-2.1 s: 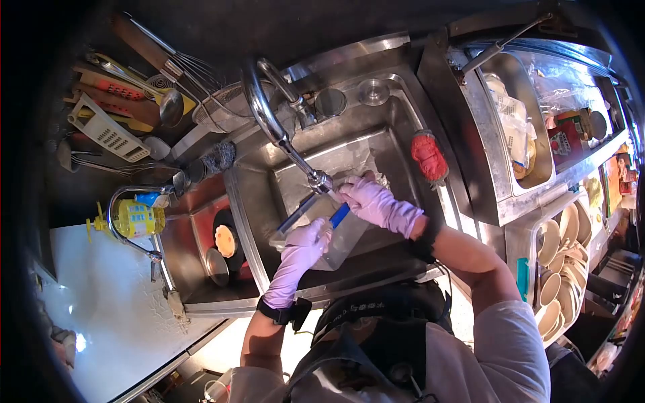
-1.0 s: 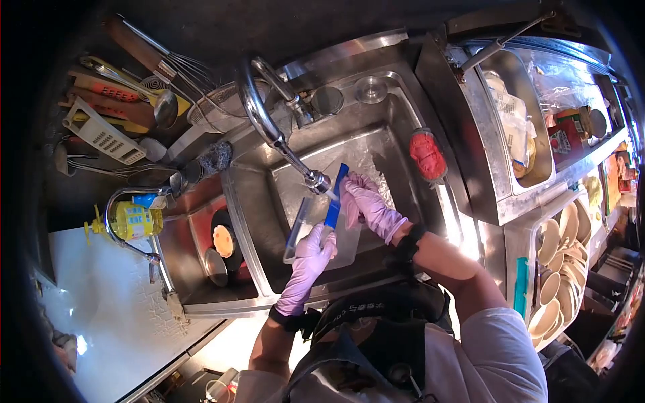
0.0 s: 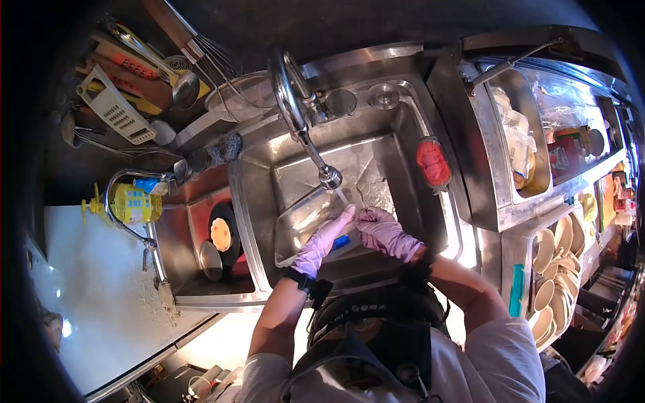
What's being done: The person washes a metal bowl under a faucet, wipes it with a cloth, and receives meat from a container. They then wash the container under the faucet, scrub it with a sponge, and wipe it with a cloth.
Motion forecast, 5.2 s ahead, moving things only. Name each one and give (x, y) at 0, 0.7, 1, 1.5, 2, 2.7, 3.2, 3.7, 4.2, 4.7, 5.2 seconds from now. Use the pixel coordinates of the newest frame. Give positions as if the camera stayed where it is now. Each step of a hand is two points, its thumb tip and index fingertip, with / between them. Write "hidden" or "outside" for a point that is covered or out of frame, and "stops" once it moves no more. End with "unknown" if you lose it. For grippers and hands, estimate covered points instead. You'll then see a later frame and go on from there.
clear plastic container with blue latches: (319, 224) (342, 222) (341, 221) (323, 238) (328, 232) (322, 231) (320, 225) (315, 230) (313, 224) (319, 214) (348, 208)
purple cloth: (371, 224) (366, 193) (350, 195) (349, 209) (359, 200) (368, 192) (374, 210) (348, 209) (354, 204) (364, 195) (360, 196)
left hand: (349, 214)/(353, 212) (326, 230)/(329, 214) (327, 239)/(327, 221) (316, 231)/(318, 217) (301, 208)/(302, 215) (317, 218)/(312, 227) (310, 215)/(302, 225) (306, 226)/(297, 235) (301, 217)/(294, 228) (317, 198)/(310, 206) (344, 215)/(343, 210)
right hand: (359, 223)/(360, 221) (349, 233)/(347, 217) (343, 217)/(342, 205) (342, 208)/(340, 206) (349, 206)/(348, 204) (360, 198)/(356, 195) (370, 225)/(364, 214) (340, 209)/(342, 204) (344, 202)/(349, 201) (367, 187)/(364, 180) (358, 196)/(349, 191)

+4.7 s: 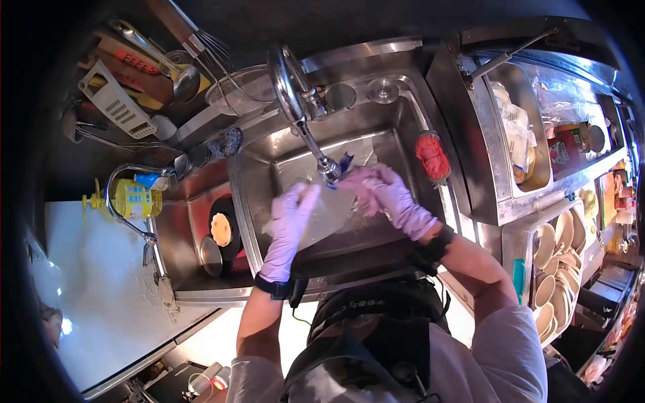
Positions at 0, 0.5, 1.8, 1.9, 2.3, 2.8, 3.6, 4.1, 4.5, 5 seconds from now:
clear plastic container with blue latches: (317, 207) (348, 201) (309, 204) (311, 203) (333, 200) (338, 197) (352, 189) (335, 195) (298, 219) (277, 221)
purple cloth: (363, 187) (359, 189) (350, 225) (349, 224) (353, 216) (357, 226) (403, 215) (408, 176) (345, 124) (366, 168)
left hand: (316, 191)/(309, 198) (344, 209)/(342, 204) (347, 226)/(360, 200) (348, 222)/(361, 200) (345, 214)/(345, 209) (342, 232)/(343, 228) (349, 226)/(352, 211) (320, 194)/(323, 187) (267, 230)/(272, 224) (238, 238)/(248, 236)
right hand: (366, 180)/(363, 172) (357, 189)/(348, 184) (338, 230)/(341, 231) (334, 234)/(339, 235) (341, 229)/(343, 219) (361, 229)/(365, 216) (401, 236)/(407, 210) (402, 199)/(410, 169) (344, 138)/(343, 120) (359, 182)/(359, 158)

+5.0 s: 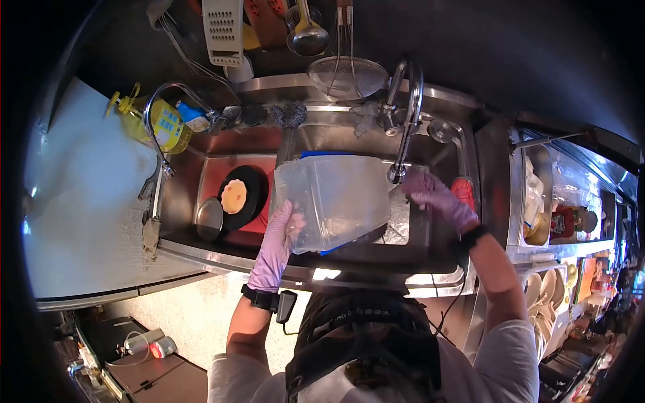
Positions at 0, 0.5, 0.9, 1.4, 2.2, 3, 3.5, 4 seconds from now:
clear plastic container with blue latches: (331, 201) (327, 198) (322, 211) (324, 238) (329, 233) (321, 249) (286, 194) (281, 161)
purple cloth: (419, 185) (395, 227) (380, 229) (390, 209) (375, 189) (377, 198) (418, 212) (315, 251)
left hand: (285, 203)/(294, 206) (288, 189)/(294, 198) (290, 202)/(295, 208) (266, 250)/(274, 248) (313, 236)/(312, 228) (286, 279)/(278, 261) (204, 228)/(218, 205) (213, 213)/(239, 187)
right hand: (413, 194)/(413, 176) (406, 226)/(400, 207) (378, 246)/(390, 215) (386, 221)/(396, 206) (380, 212)/(386, 191) (392, 222)/(395, 201) (420, 211)/(424, 199) (308, 260)/(325, 229)

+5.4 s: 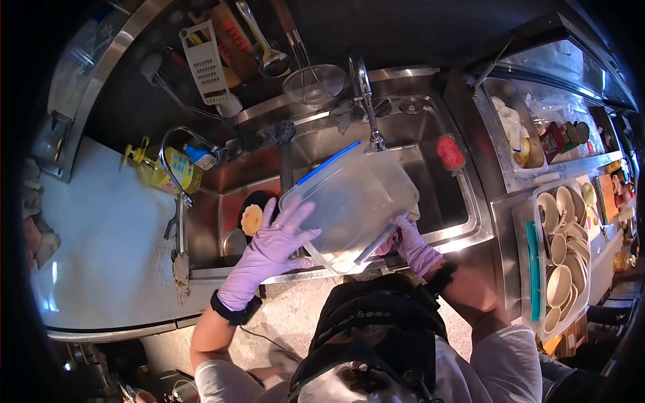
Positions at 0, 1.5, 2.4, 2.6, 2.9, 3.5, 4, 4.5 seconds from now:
clear plastic container with blue latches: (351, 207) (355, 255) (330, 272) (334, 274) (324, 269) (342, 259) (340, 251) (299, 259)
purple cloth: (391, 238) (366, 246) (360, 230) (392, 217) (380, 270) (338, 253) (430, 251) (492, 214)
left hand: (302, 260)/(317, 226) (326, 273)/(299, 251) (297, 263)/(277, 245) (303, 266)/(279, 248) (293, 268)/(278, 251) (295, 269)/(279, 250) (284, 269)/(270, 250) (252, 287)/(246, 280)
right hand: (392, 219)/(393, 213) (372, 235)/(361, 228) (375, 220)/(369, 214) (407, 219)/(404, 207) (390, 277)/(383, 276) (364, 240)/(367, 238) (477, 247)/(464, 228) (502, 210)/(502, 193)

